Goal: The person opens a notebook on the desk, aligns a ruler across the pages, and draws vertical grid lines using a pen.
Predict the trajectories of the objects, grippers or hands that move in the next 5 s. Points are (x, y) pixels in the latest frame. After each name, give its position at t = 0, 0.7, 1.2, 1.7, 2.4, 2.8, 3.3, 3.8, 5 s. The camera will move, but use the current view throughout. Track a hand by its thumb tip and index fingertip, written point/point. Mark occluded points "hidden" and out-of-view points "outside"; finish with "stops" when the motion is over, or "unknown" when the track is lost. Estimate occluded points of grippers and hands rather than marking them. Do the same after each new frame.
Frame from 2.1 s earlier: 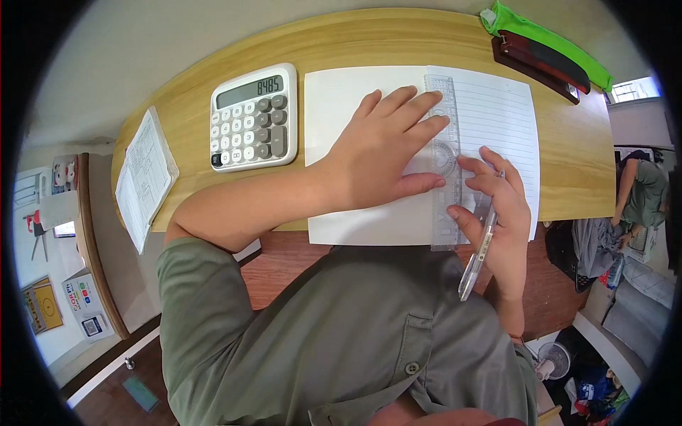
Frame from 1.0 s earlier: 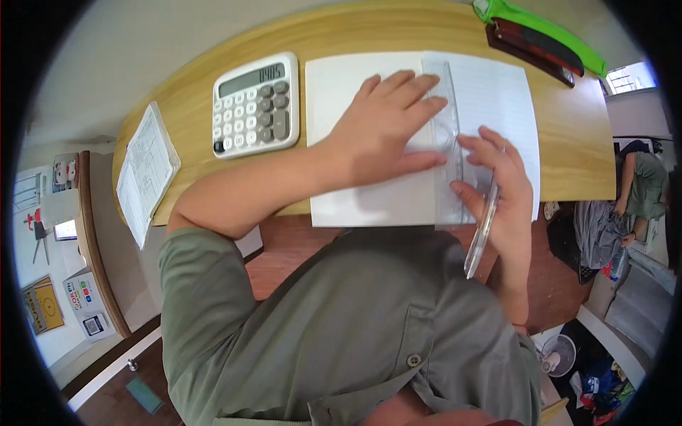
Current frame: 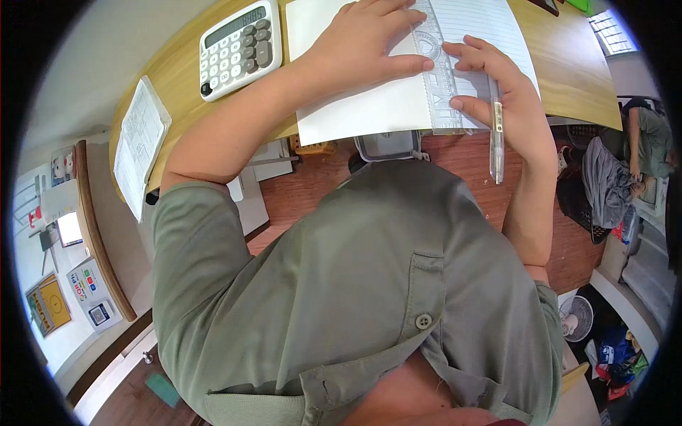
clear plastic ruler: (435, 55) (433, 55) (434, 53) (435, 53) (431, 51) (430, 50) (431, 50) hidden (414, 79)
clear pen: (497, 126) (492, 127) (497, 124) (498, 126) (560, 40) outside (588, 50) (593, 95) (589, 95)
right hand: (456, 98)/(463, 66) (453, 100)/(460, 68) (456, 102)/(461, 68) (455, 102)/(462, 68) outside outside (560, 9)/(562, 14) (576, 59)/(575, 61) (571, 57)/(570, 58)

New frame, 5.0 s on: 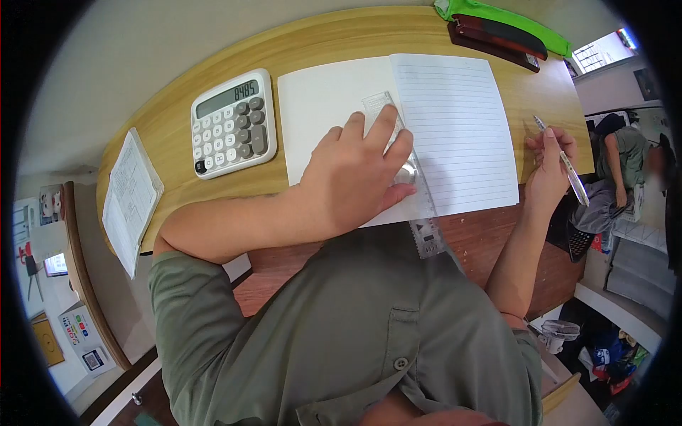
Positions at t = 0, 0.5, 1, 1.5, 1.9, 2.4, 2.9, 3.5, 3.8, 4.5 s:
lined notebook: (407, 136) (407, 136) (407, 136) (407, 136) (407, 136) (391, 143) (396, 126) (444, 151) (430, 166) (398, 139)
clear plastic ruler: (403, 174) (405, 174) (403, 178) (384, 175) (374, 161) (377, 176) (387, 170) (416, 172) (381, 154) (273, 134)
clear pen: (563, 161) (563, 160) (569, 161) (566, 161) (530, 219) (554, 276) (525, 230) (560, 225) (535, 266) (441, 277)
left hand: (399, 182)/(398, 134) (397, 183)/(411, 133) (395, 182)/(408, 133) (373, 175)/(389, 126) (407, 217)/(429, 158) (385, 239)/(410, 208) (419, 195)/(426, 159) (386, 221)/(416, 195) (365, 189)/(384, 149) (269, 92)/(279, 61)
right hand: (549, 126)/(548, 126) (548, 127)/(547, 126) (556, 127)/(559, 129) (553, 126)/(553, 123) (526, 180)/(529, 176) (536, 228)/(563, 216) (498, 202)/(523, 187) (550, 192)/(562, 184) (500, 262)/(519, 247) (400, 280)/(393, 254)

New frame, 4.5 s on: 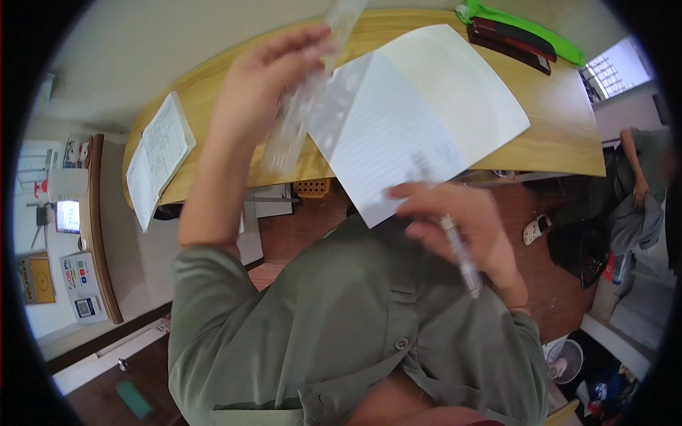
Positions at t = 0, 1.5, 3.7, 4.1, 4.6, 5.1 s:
lined notebook: (416, 111) (437, 122) stops
clear plastic ruler: (309, 87) (385, 117) hidden (373, 114) (410, 115) (427, 111)
clear pen: (449, 228) (490, 41) (452, 47) (456, 44) (467, 40) (470, 38)
left hand: (311, 51)/(321, 33) (417, 126)/(433, 91) unknown
right hand: (409, 229)/(404, 198) (456, 25)/(458, 31) (418, 43)/(424, 46) (423, 38)/(429, 41) (436, 28)/(439, 31) (439, 26)/(442, 28)

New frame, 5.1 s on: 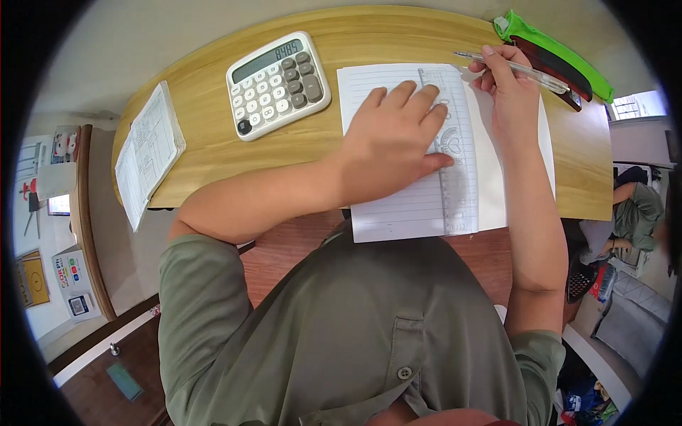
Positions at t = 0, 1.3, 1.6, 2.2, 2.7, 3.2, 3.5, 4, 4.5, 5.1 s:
clear plastic ruler: (452, 147) (459, 147) (460, 147) (460, 146) (460, 146) (462, 146) (462, 146) (420, 149) stops
right hand: (482, 46)/(483, 48) (483, 45)/(482, 48) (483, 45)/(483, 48) (483, 46)/(483, 48) (484, 46)/(483, 48) (484, 45)/(483, 49) (484, 45)/(483, 48) (469, 52)/(473, 53) (483, 47)/(484, 52) (490, 45)/(491, 52)

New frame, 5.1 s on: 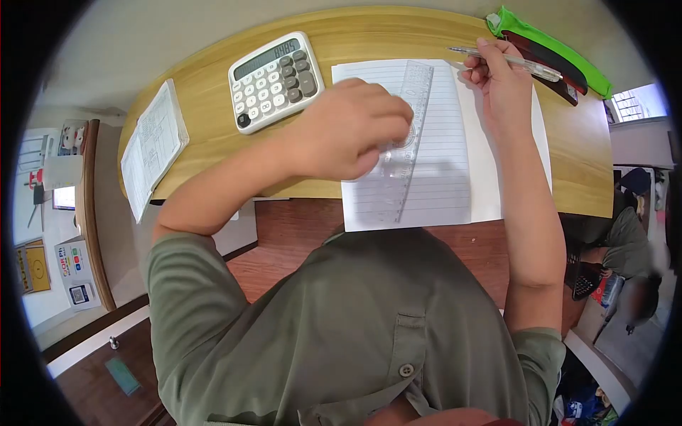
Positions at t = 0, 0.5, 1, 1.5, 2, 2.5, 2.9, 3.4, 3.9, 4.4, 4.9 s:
clear plastic ruler: (405, 141) (415, 134) hidden hidden hidden hidden (422, 134) (423, 134) (424, 135) stops
clear pen: (507, 61) (486, 63) (483, 63) (502, 65) (509, 65) (497, 63) (491, 63) (485, 63) (482, 62) hidden hidden
left hand: (383, 151)/(396, 129) (425, 143)/(421, 78) unknown
right hand: (477, 38)/(479, 45) (445, 49)/(452, 56) (443, 50)/(451, 58) (468, 44)/(473, 55) (477, 45)/(480, 54) (459, 46)/(464, 54) (451, 47)/(457, 56) (444, 49)/(450, 57) (442, 50)/(449, 58) (446, 54)/(454, 63) (448, 55)/(452, 61)

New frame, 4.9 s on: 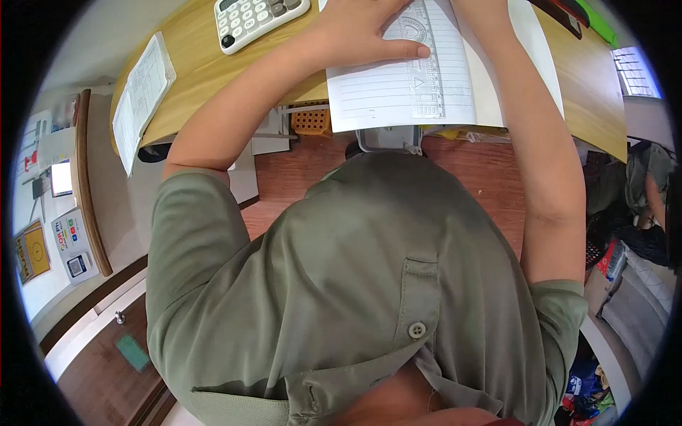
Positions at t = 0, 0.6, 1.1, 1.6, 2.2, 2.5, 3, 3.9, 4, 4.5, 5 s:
clear pen: hidden hidden hidden hidden hidden hidden outside (499, 40) (504, 59) (513, 120) (515, 138)
right hand: outside outside outside outside outside outside outside (448, 22)/(461, 30) (453, 38)/(464, 47) (462, 89)/(476, 97) (464, 101)/(476, 108)

